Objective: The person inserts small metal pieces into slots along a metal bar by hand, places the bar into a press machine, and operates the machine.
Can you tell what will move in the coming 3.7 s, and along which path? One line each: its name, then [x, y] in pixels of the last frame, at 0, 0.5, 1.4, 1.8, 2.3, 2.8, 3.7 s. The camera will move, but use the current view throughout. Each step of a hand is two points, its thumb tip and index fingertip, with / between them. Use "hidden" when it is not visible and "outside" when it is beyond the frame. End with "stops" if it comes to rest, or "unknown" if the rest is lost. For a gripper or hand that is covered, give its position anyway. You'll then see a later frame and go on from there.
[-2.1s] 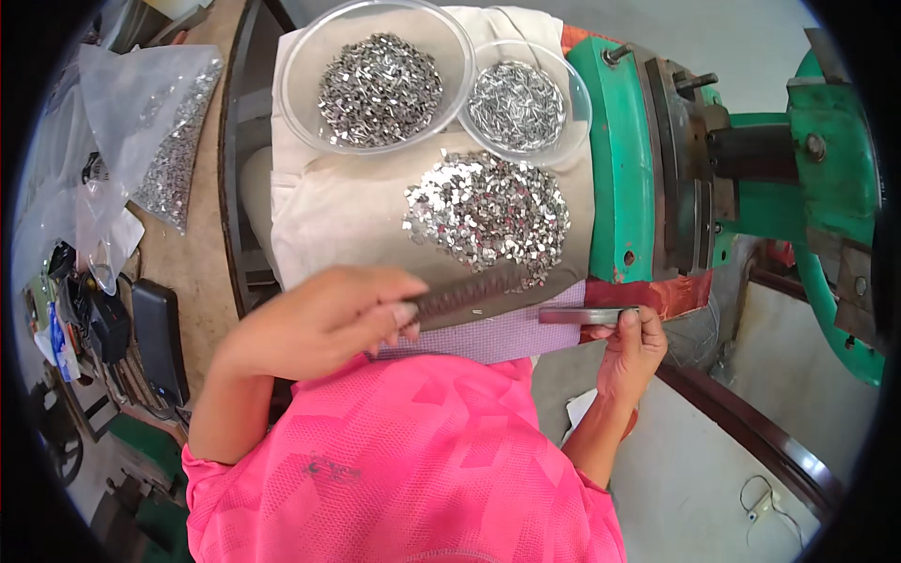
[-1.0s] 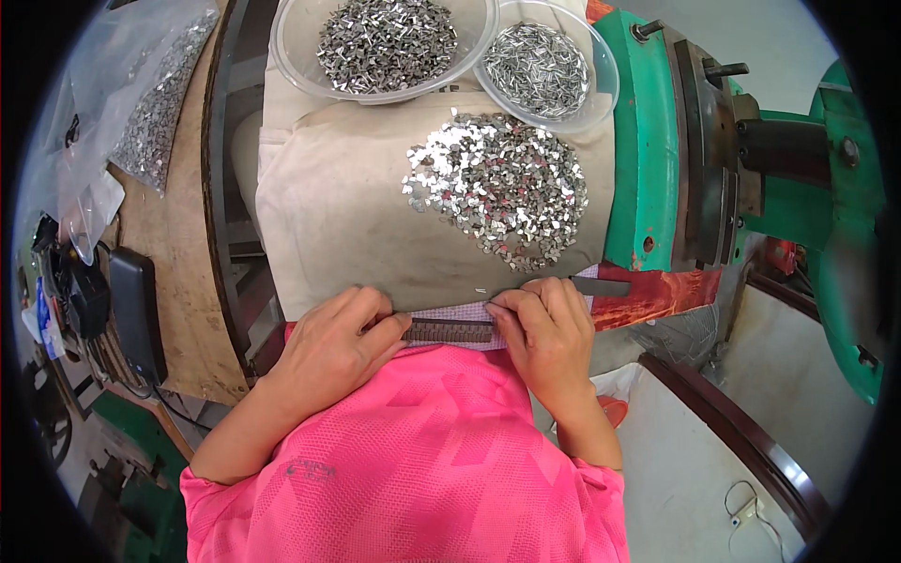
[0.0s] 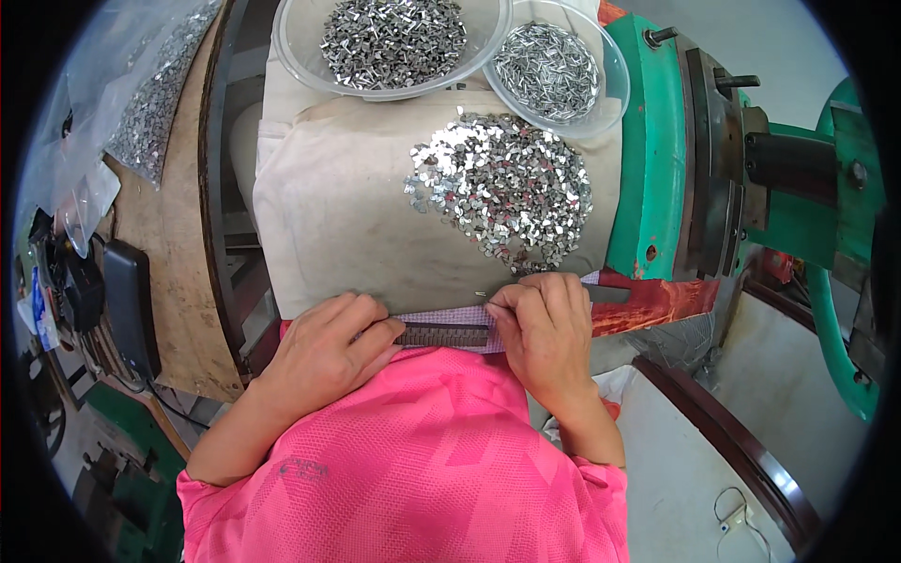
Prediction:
dark slotted metal bar: [434, 334] [432, 336] [471, 317] stops
right hand: [491, 313]/[503, 300] [477, 306]/[484, 294] [550, 207]/[551, 182] [524, 286]/[528, 270] [492, 269]/[493, 264] [472, 314]/[473, 305] [473, 289]/[475, 276]

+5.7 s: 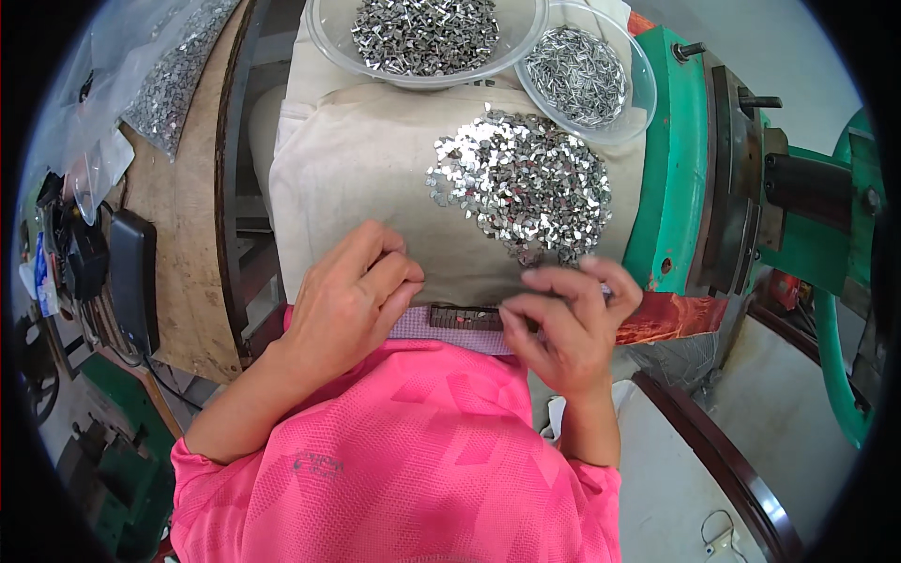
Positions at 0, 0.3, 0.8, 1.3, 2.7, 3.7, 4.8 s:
left hand: [410, 289]/[404, 277] [429, 326]/[429, 315] [434, 328]/[429, 314] [438, 329]/[429, 316] [434, 326]/[429, 316] [441, 332]/[441, 316] [436, 340]/[438, 309]
right hand: [509, 306]/[514, 303] [498, 338]/[505, 325] [495, 310]/[498, 302] [497, 277]/[497, 269] [502, 333]/[504, 331] [502, 291]/[506, 285] [510, 285]/[511, 279]

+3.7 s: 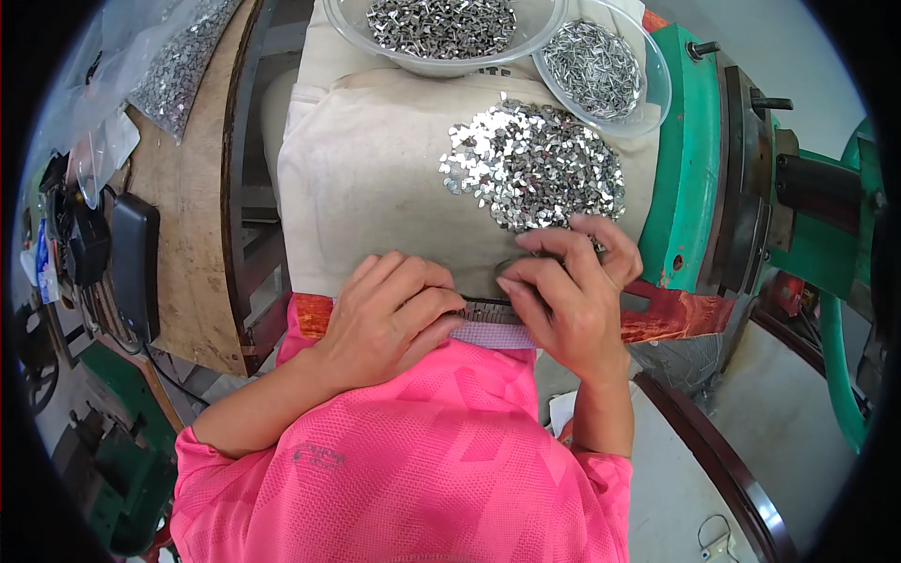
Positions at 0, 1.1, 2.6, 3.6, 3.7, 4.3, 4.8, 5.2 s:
dark slotted metal bar: [484, 312] [479, 313] [473, 320] [463, 318] [463, 318] [479, 318] stops
left hand: [448, 324]/[449, 308] [443, 333]/[446, 301] [436, 338]/[434, 309] [415, 346]/[413, 332] [416, 339]/[416, 325] [440, 335]/[449, 305] [451, 330]/[452, 307] [458, 325]/[456, 309]
right hand: [511, 284]/[516, 278] [520, 278]/[521, 272] [524, 319]/[520, 303] [504, 284]/[509, 276] [505, 294]/[511, 285] [526, 266]/[529, 249] [515, 274]/[522, 265] [501, 334]/[507, 321]

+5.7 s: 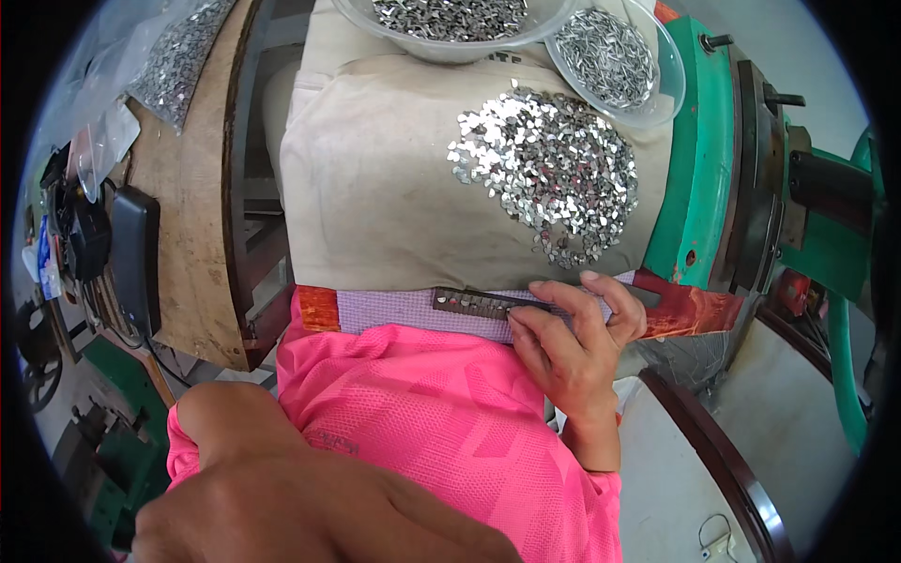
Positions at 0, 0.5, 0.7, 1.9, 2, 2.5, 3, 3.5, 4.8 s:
left hand: [397, 507]/[412, 509] outside outside [450, 318]/[455, 291] [404, 264]/[423, 193] [150, 132]/outside [221, 153]/[364, 80] [580, 314]/[579, 253] [461, 323]/[475, 308]
right hand: [515, 326]/[521, 319] [513, 328]/[517, 325] [532, 293]/[540, 292] [554, 288]/[562, 274] [602, 314]/[612, 255] [819, 375]/[794, 183] [709, 320]/[681, 216] [546, 273]/[557, 251] [521, 329]/[523, 319]

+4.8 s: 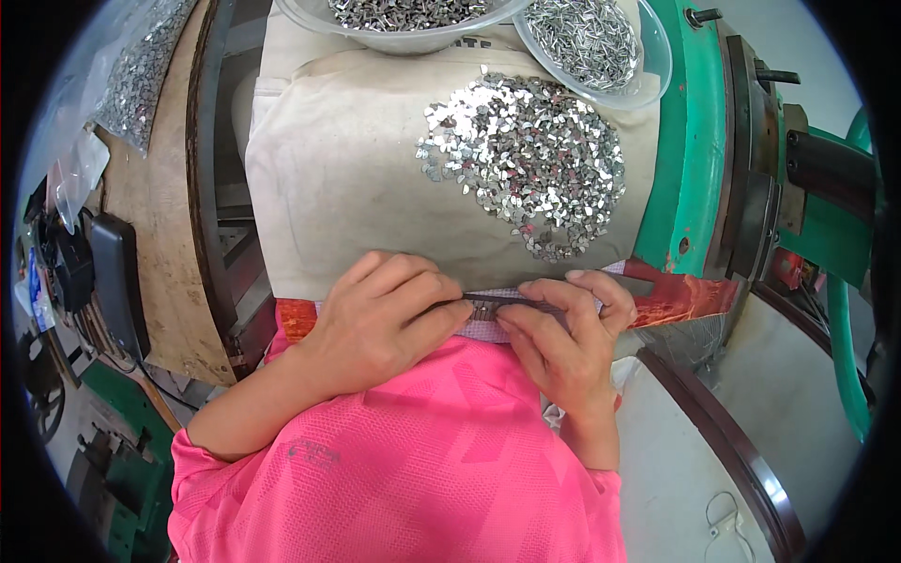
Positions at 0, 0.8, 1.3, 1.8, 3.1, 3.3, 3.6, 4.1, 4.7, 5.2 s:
dark slotted metal bar: [480, 310] [477, 310] [487, 309] [492, 308] [476, 307] [484, 308] [493, 308] [463, 308] [441, 305] [466, 308]
left hand: [447, 324]/[460, 310] [442, 330]/[449, 302] [462, 331]/[469, 308] [471, 324]/[471, 311] [446, 328]/[442, 307] [462, 330]/[462, 311] [472, 324]/[476, 310] [404, 327]/[398, 302] [418, 319]/[416, 302] [404, 326]/[406, 300]
right hand: [510, 327]/[512, 317] [513, 253]/[525, 246] [517, 313]/[523, 306] [531, 266]/[535, 255] [523, 267]/[530, 259] [522, 314]/[527, 304] [532, 303]/[538, 289] [541, 274]/[546, 264] [464, 325]/[457, 309] [513, 331]/[526, 302]

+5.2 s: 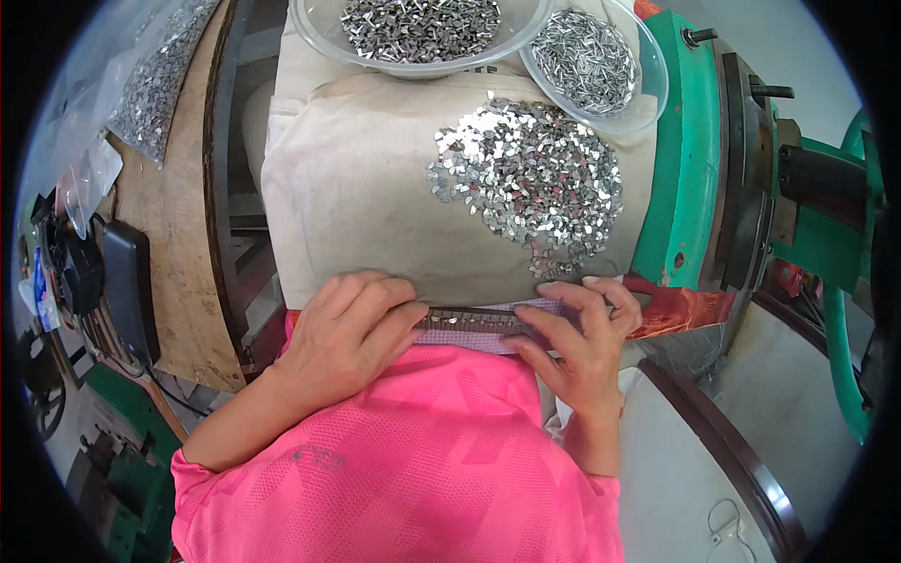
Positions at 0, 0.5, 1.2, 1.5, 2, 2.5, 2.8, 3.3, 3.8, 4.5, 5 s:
dark slotted metal bar: [470, 321] [469, 297] [475, 287] [475, 284] [493, 286] [471, 288] [478, 286] [466, 294] [444, 293] [451, 293] [454, 291]
left hand: [411, 338]/[414, 313] [399, 317]/[408, 291] [433, 304]/[430, 287] [436, 295]/[434, 281] [466, 304]/[458, 273] [440, 311]/[437, 275] [440, 309]/[439, 272] [422, 320]/[420, 289] [409, 309]/[404, 292] [399, 316]/[390, 289] [410, 313]/[410, 281]
right hand: [515, 342]/[528, 315] [517, 318]/[528, 294] [528, 269]/[534, 255] [515, 256]/[512, 240] [524, 250]/[525, 243] [539, 288]/[541, 281] [517, 301]/[522, 290] [503, 319]/[501, 302] [478, 310]/[469, 306] outside outside

